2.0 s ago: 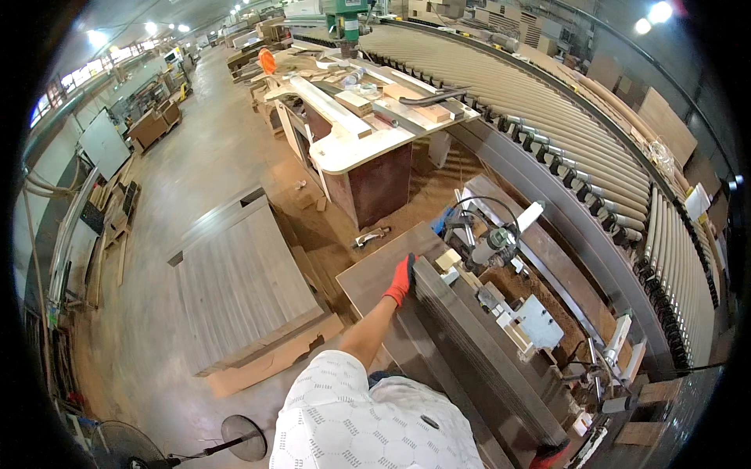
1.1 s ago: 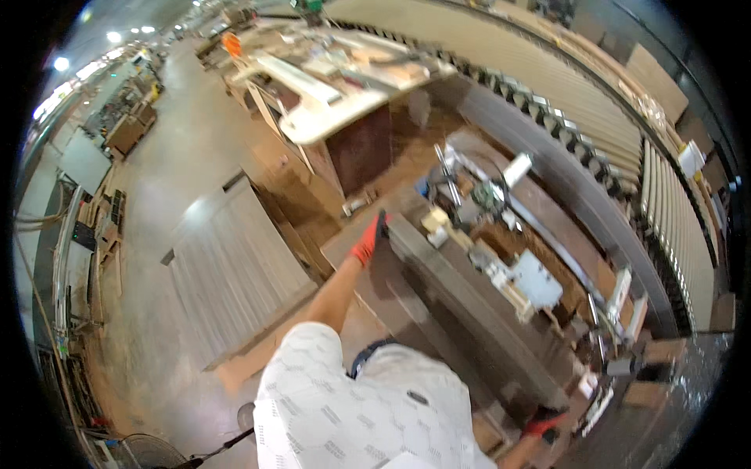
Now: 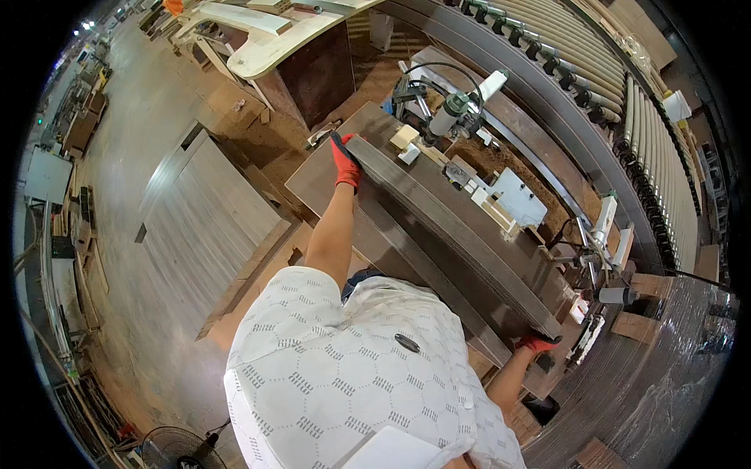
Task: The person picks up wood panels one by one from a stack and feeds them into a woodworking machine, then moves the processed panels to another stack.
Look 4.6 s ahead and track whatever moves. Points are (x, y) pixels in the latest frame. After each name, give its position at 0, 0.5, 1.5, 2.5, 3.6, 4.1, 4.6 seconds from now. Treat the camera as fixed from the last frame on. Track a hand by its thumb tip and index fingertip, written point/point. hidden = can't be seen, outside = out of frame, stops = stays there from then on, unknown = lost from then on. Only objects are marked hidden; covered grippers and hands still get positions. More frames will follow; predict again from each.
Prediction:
stack of grey wood panels: (455, 234) (455, 234) (448, 238) (511, 290) stops
long grey wood panel: (432, 274) (432, 274) (432, 274) (460, 281) (589, 331) (542, 263) (540, 250)
left hand: (330, 134)/(352, 134) (345, 126)/(358, 130) (346, 140)/(354, 137) (452, 60)/(472, 43) (519, 299)/(570, 267) (491, 244)/(502, 226) (493, 217)/(500, 205)
right hand: (561, 339)/(557, 323) (563, 335)/(562, 319) (555, 332)/(549, 322) (466, 342)/(488, 332) (515, 335)/(541, 330) (512, 327)/(526, 333) (475, 316)/(491, 315)

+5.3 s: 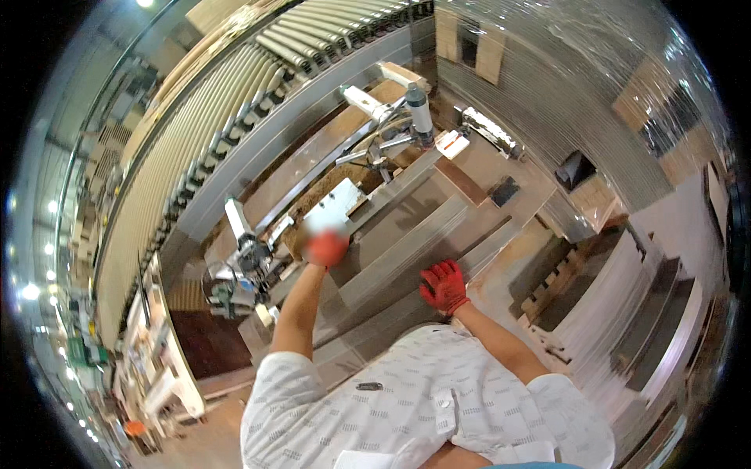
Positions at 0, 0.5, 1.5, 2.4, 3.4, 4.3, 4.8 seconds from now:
long grey wood panel: (361, 218) (347, 224) (352, 218) (351, 222) (344, 220) (350, 217) (370, 229)
left hand: (345, 238)/(335, 237) (342, 240)/(330, 240) (350, 237)/(328, 232) (348, 238)/(327, 234) (344, 237)/(334, 229) (338, 237)/(333, 231) (359, 255)/(349, 238)
right hand: (422, 287)/(424, 272) (421, 298)/(419, 284) (424, 292)/(420, 279) (383, 286)/(366, 262) (382, 287)/(365, 262) (385, 285)/(371, 254) (410, 225)/(419, 201)

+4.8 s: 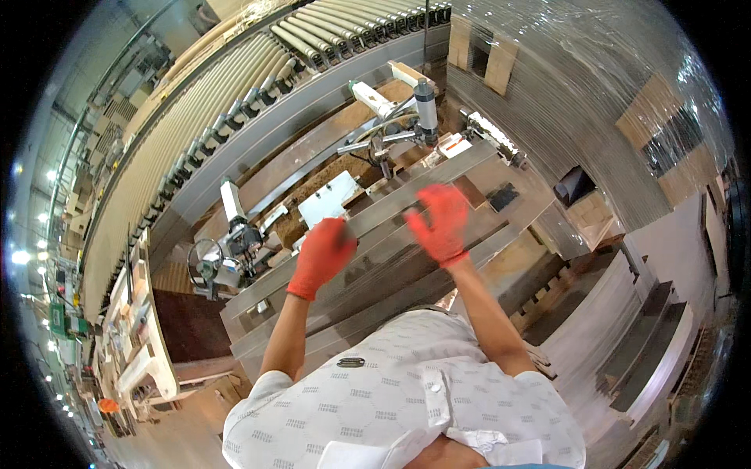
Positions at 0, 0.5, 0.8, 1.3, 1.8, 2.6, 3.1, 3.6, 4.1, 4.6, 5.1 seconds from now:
long grey wood panel: (366, 223) (364, 263) (362, 264) hidden hidden hidden hidden hidden hidden hidden hidden
long grey wood panel: (399, 303) (399, 303) (399, 303) (399, 303) (397, 306) (361, 220) (357, 208) (356, 209) (351, 212) (327, 233) (329, 232)
left hand: (353, 243)/(345, 224) (338, 299)/(327, 276) (339, 299)/(327, 276) (346, 295)/(330, 267) (391, 293)/(378, 258) (342, 250)/(328, 233) (334, 239)/(327, 223) (339, 232)/(333, 216) (349, 228)/(331, 221) (361, 219)/(341, 211) (362, 219)/(342, 209)
right hand: (410, 215)/(421, 192) (463, 185)/(454, 185) (455, 189)/(447, 193) (438, 262)/(441, 243) (436, 299)/(433, 274) (419, 252)/(424, 238) (435, 256)/(438, 242) (433, 257)/(436, 245) (435, 254)/(440, 242) (442, 249)/(446, 240) (445, 249)/(449, 240)

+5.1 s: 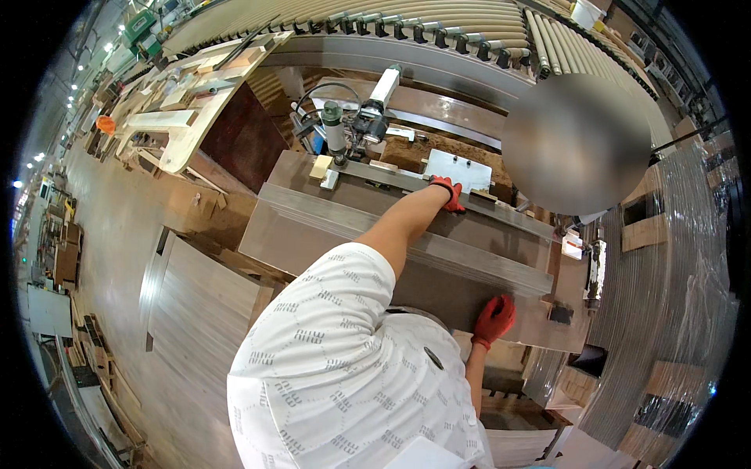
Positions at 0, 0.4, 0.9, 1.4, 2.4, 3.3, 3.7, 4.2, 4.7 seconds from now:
stack of grey wood panels: (411, 245) (411, 245) (411, 245) (411, 245) (411, 245) (411, 245) (410, 237) (414, 221) (421, 221)
long grey wood panel: (440, 195) (448, 191) (445, 189) (445, 193) (472, 198) (498, 251) (449, 239) hidden hidden
left hand: (463, 211)/(455, 187) (464, 209)/(455, 185) (462, 207)/(453, 182) (461, 209)/(452, 187) (449, 201)/(448, 184) (445, 240)/(456, 218) (400, 230)/(409, 211) (240, 174)/(252, 165) (279, 195)/(284, 181)
right hand: (494, 299)/(502, 297) (496, 296)/(503, 293) (496, 292)/(503, 291) (496, 299)/(502, 296) (490, 294)/(497, 290) (569, 301)/(581, 296) (548, 268)/(556, 253) (560, 271)/(556, 254) (563, 271)/(557, 254)

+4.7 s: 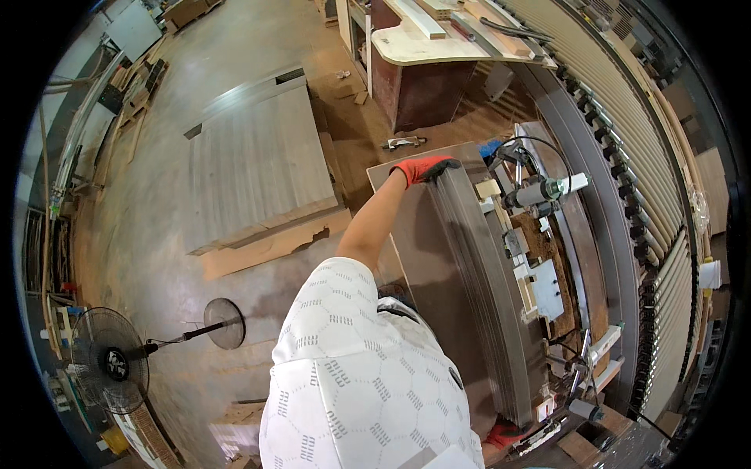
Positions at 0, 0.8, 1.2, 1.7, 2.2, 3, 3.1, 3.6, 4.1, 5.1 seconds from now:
stack of grey wood panels: (487, 287) (479, 289) (450, 289) (432, 286) (456, 282) (465, 277) (464, 274) (417, 245) (418, 243) (386, 243)
left hand: (443, 171)/(455, 166) (448, 174)/(458, 172) (445, 147)/(447, 154) (446, 143)/(448, 151) (462, 201)/(439, 186) (464, 239)/(440, 226) (461, 237)/(435, 222) (442, 203)/(405, 180) (461, 220)/(432, 181) (461, 205)/(429, 164)
right hand: (527, 421)/(534, 407) (516, 403)/(526, 394) (480, 434)/(478, 417) (444, 435)/(444, 419) (445, 434)/(439, 416) (435, 434)/(441, 420) (427, 432)/(437, 419) (389, 383)/(399, 363) (367, 367)/(394, 346) (381, 374)/(394, 346)

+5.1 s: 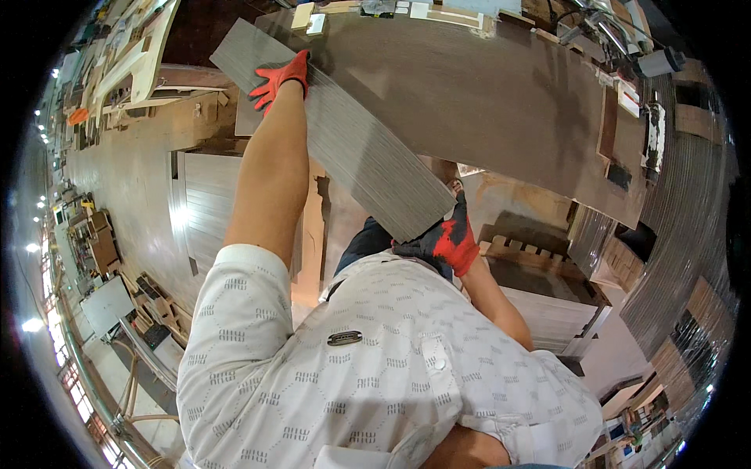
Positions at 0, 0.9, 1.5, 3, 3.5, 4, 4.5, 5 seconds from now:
stack of grey wood panels: (340, 135) (340, 134) (342, 135) (342, 134) (333, 117) (329, 113) (331, 109) (363, 129)
left hand: (306, 51)/(252, 74) (305, 54)/(255, 73) (304, 54)/(256, 73) (301, 55)/(257, 73) (306, 51)/(254, 75) (293, 42)/(245, 73) (289, 46)/(249, 82) (264, 114)/(280, 107)
right hand: (417, 239)/(416, 196) (431, 203)/(412, 190) (459, 183)/(435, 175) (465, 179)/(438, 176) (454, 192)/(411, 204) (443, 195)/(409, 196) (468, 189)/(443, 176) (555, 206)/(541, 174)

